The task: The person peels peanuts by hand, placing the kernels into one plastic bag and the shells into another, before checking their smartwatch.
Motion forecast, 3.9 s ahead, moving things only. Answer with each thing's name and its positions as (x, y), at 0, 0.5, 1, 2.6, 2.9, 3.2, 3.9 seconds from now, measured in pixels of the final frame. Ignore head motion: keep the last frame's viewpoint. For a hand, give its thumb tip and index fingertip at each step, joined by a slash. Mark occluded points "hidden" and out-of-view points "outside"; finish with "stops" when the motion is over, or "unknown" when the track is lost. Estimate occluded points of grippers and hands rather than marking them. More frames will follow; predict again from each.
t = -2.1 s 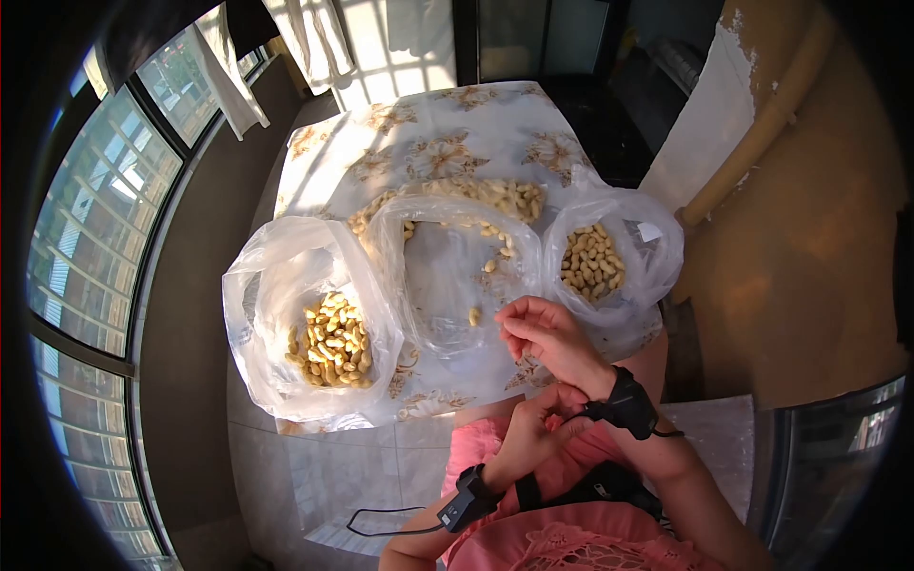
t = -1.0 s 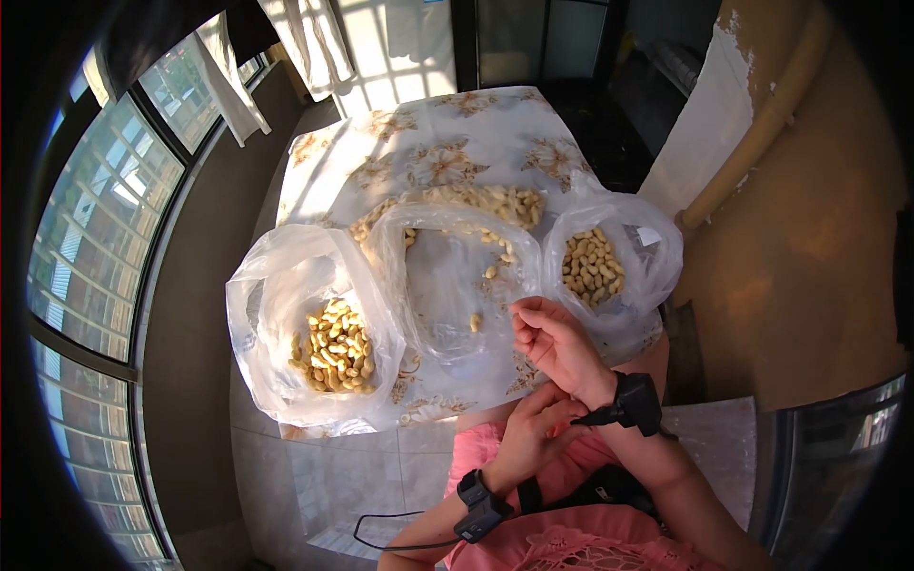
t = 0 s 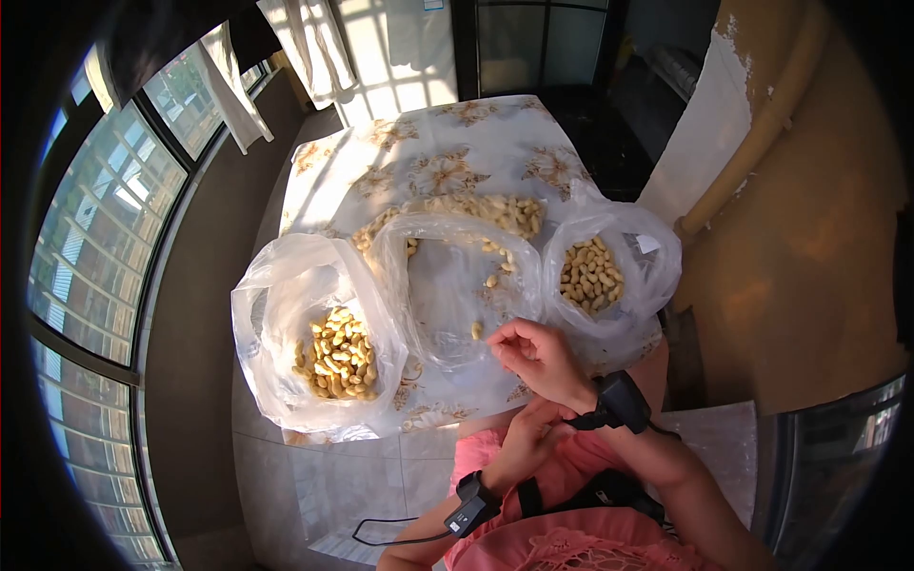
left hand: (566, 426)/(570, 416) (572, 424)/(571, 412) (499, 362)/(496, 360) (451, 348)/(460, 322) (443, 341)/(457, 324) (448, 347)/(457, 325) (461, 337)/(463, 329)
right hand: (498, 350)/(491, 343) (491, 356)/(486, 348) (498, 334)/(496, 326) (500, 310)/(498, 275) (499, 314)/(494, 280) stops

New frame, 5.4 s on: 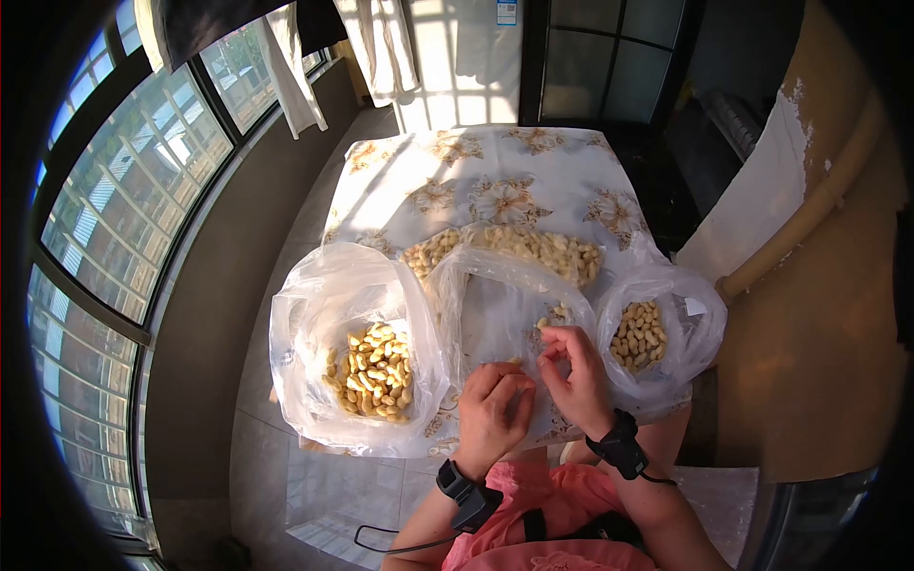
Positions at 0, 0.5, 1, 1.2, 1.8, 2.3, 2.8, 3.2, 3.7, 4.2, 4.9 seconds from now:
left hand: (527, 392)/(527, 385) (528, 392)/(528, 384) (528, 392)/(528, 384) (536, 396)/(533, 387) (526, 398)/(522, 392) (534, 370)/(527, 361) (564, 297)/(566, 283) (539, 322)/(544, 302) (556, 317)/(566, 289) (530, 333)/(535, 305) (532, 329)/(529, 314)

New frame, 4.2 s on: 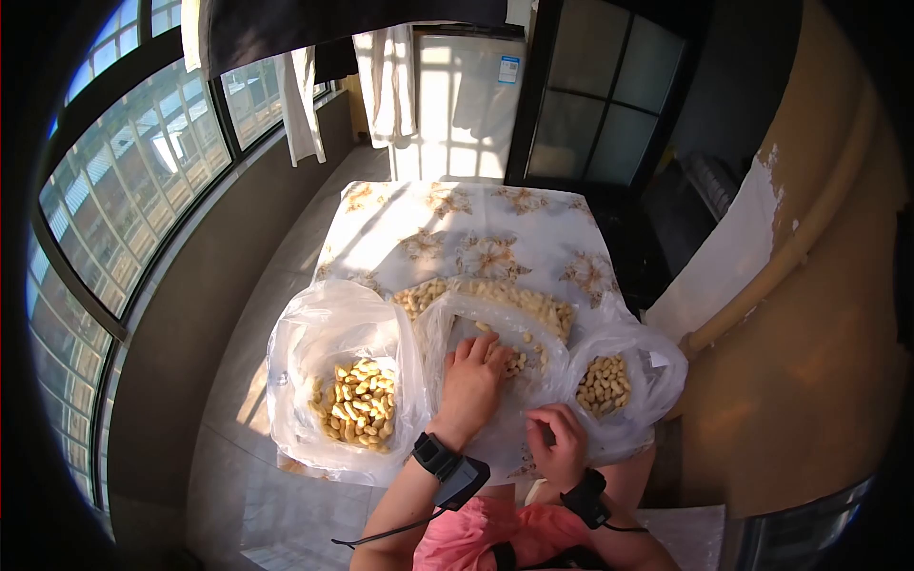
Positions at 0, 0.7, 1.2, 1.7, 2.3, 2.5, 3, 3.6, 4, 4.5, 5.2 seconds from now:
handful of peanuts: hidden hidden hidden hidden hidden hidden (474, 409) (460, 421) (474, 432) stops
left hand: (506, 378)/(512, 353) (508, 374)/(507, 361) (494, 398)/(495, 380) (493, 388)/(495, 375) (496, 404)/(495, 391) (490, 406)/(487, 396) (489, 404)/(484, 397) (477, 406)/(473, 405) (491, 416)/(486, 411) stops
right hand: (533, 422)/(533, 414) (529, 425)/(529, 414) (523, 423)/(523, 417) (521, 424)/(522, 419) (525, 427)/(525, 419) (531, 426)/(529, 420) (507, 426)/(517, 399) (508, 420)/(511, 410) stops

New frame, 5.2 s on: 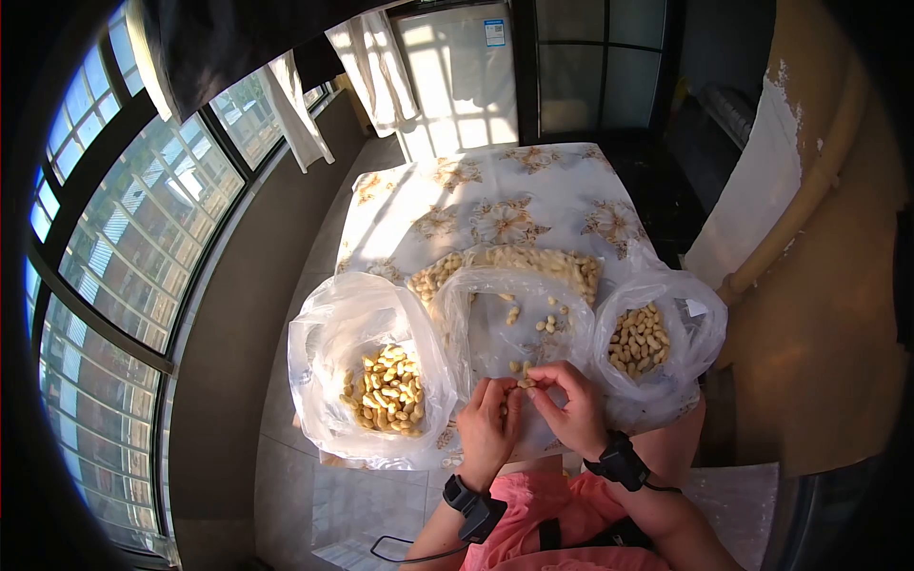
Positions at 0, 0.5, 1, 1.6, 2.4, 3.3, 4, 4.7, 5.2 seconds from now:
small peanut in shell: (523, 383) (523, 382) (523, 383) (525, 383) (524, 381) (537, 385) (543, 378) hidden hidden
left hand: (516, 388)/(512, 387) (515, 390)/(512, 386) (515, 391)/(514, 383) (521, 392)/(504, 377) (513, 390)/(507, 383) (515, 390)/(504, 383) (512, 395)/(504, 384) (514, 396)/(496, 376) (513, 399)/(494, 375)

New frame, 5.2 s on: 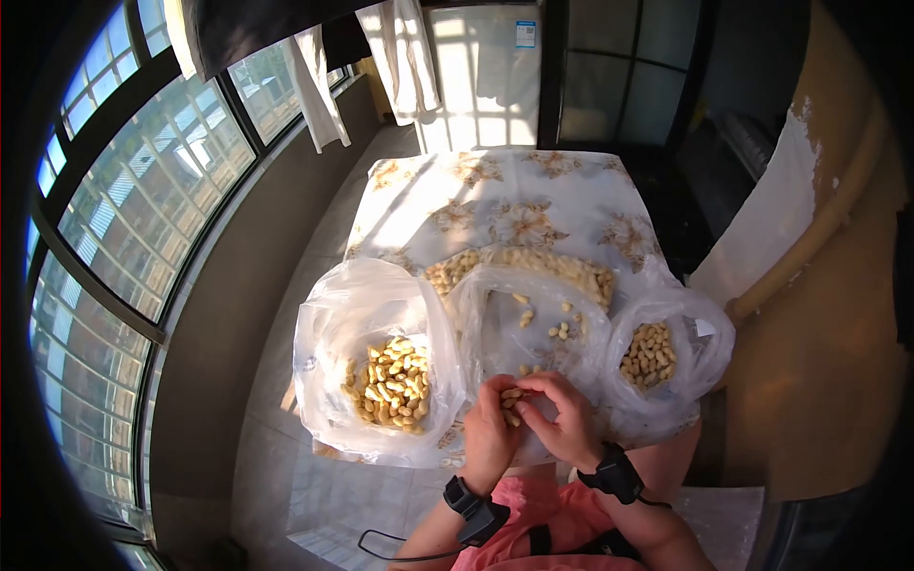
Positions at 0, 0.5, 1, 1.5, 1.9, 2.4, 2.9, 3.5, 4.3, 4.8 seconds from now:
handful of peanuts: (510, 410) (508, 410) (517, 417) (498, 428) (484, 441) (461, 445) (511, 383) (512, 394) stops
plump peanut in shell: (511, 393) (526, 389) (615, 382) hidden hidden hidden hidden hidden hidden hidden
left hand: (522, 404)/(506, 378) (520, 403)/(511, 386) (528, 395)/(523, 395) (516, 401)/(513, 404) (502, 410)/(503, 416) (471, 414)/(476, 417) (532, 368)/(517, 362) (538, 381)/(529, 359) (528, 380)/(523, 368) (528, 383)/(525, 369)
right hand: (524, 402)/(522, 385) (533, 396)/(535, 385) (609, 396)/(623, 380) (613, 390)/(625, 375) (541, 417)/(539, 408) (548, 418)/(550, 407) (536, 406)/(532, 395) (538, 397)/(535, 375) (543, 387)/(547, 370) (543, 385)/(545, 368)

